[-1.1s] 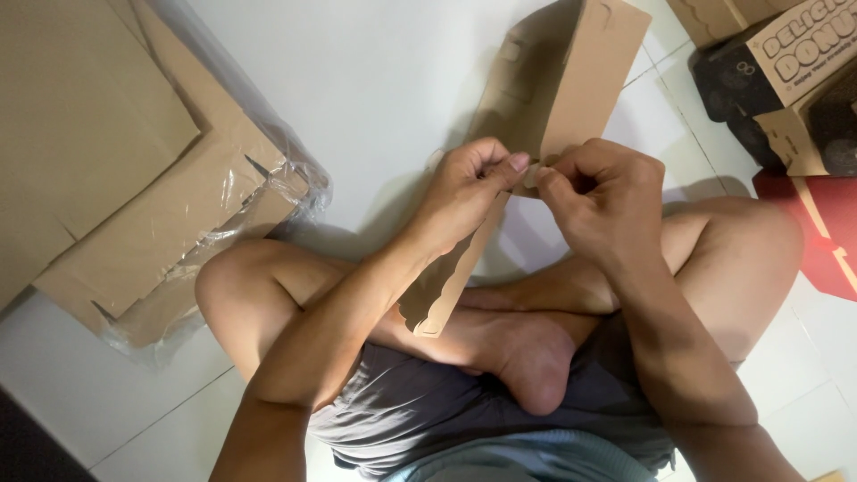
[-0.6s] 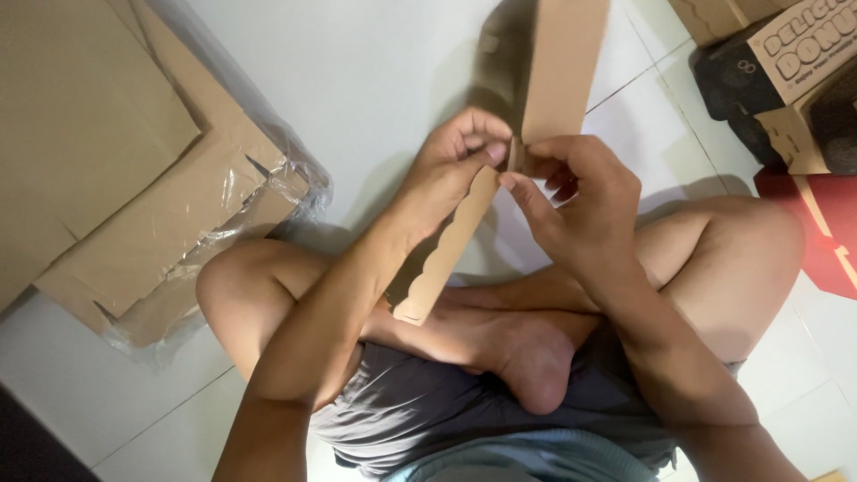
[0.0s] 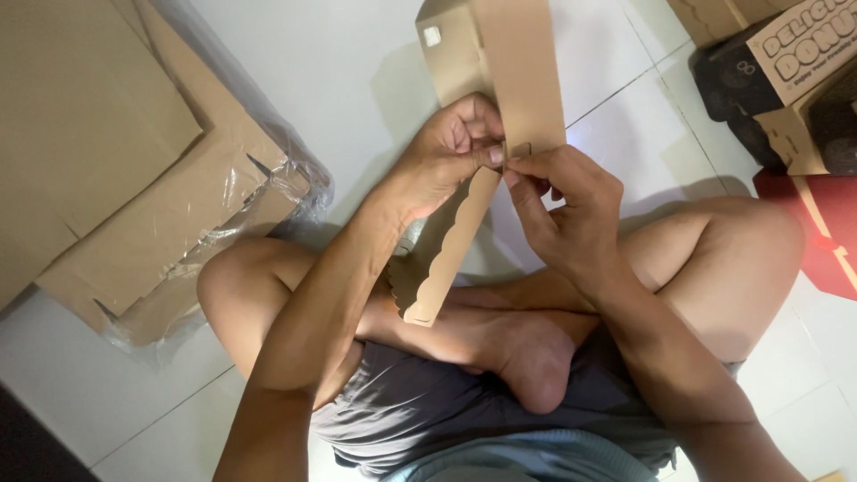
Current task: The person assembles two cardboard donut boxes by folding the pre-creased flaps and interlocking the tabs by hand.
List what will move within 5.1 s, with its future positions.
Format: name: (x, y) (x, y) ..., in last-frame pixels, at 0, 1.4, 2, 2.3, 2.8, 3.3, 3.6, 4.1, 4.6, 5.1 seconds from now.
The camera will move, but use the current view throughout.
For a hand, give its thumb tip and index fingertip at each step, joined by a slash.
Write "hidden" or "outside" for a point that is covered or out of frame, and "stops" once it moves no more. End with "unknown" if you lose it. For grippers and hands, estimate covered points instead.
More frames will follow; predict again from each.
plain brown cardboard box: (489, 141) (480, 149) (481, 148) (463, 135) (501, 168) (520, 156) (517, 153) (499, 116) (486, 151) (489, 84)
left hand: (508, 155)/(502, 128) (509, 174)/(529, 155) (487, 142)/(491, 155) (465, 91)/(446, 110) (429, 99)/(454, 70) (409, 113)/(402, 134) (424, 154)/(434, 65) (409, 99)/(434, 69) (433, 117)/(420, 134) (437, 129)/(414, 83)
right hand: (511, 168)/(512, 167) (536, 148)/(537, 140) (502, 196)/(524, 111) (559, 148)/(597, 64) (555, 151)/(656, 45) (565, 133)/(601, 81) (571, 124)/(579, 104) (572, 90)/(561, 97) (542, 142)/(547, 158) (537, 141)/(566, 96)

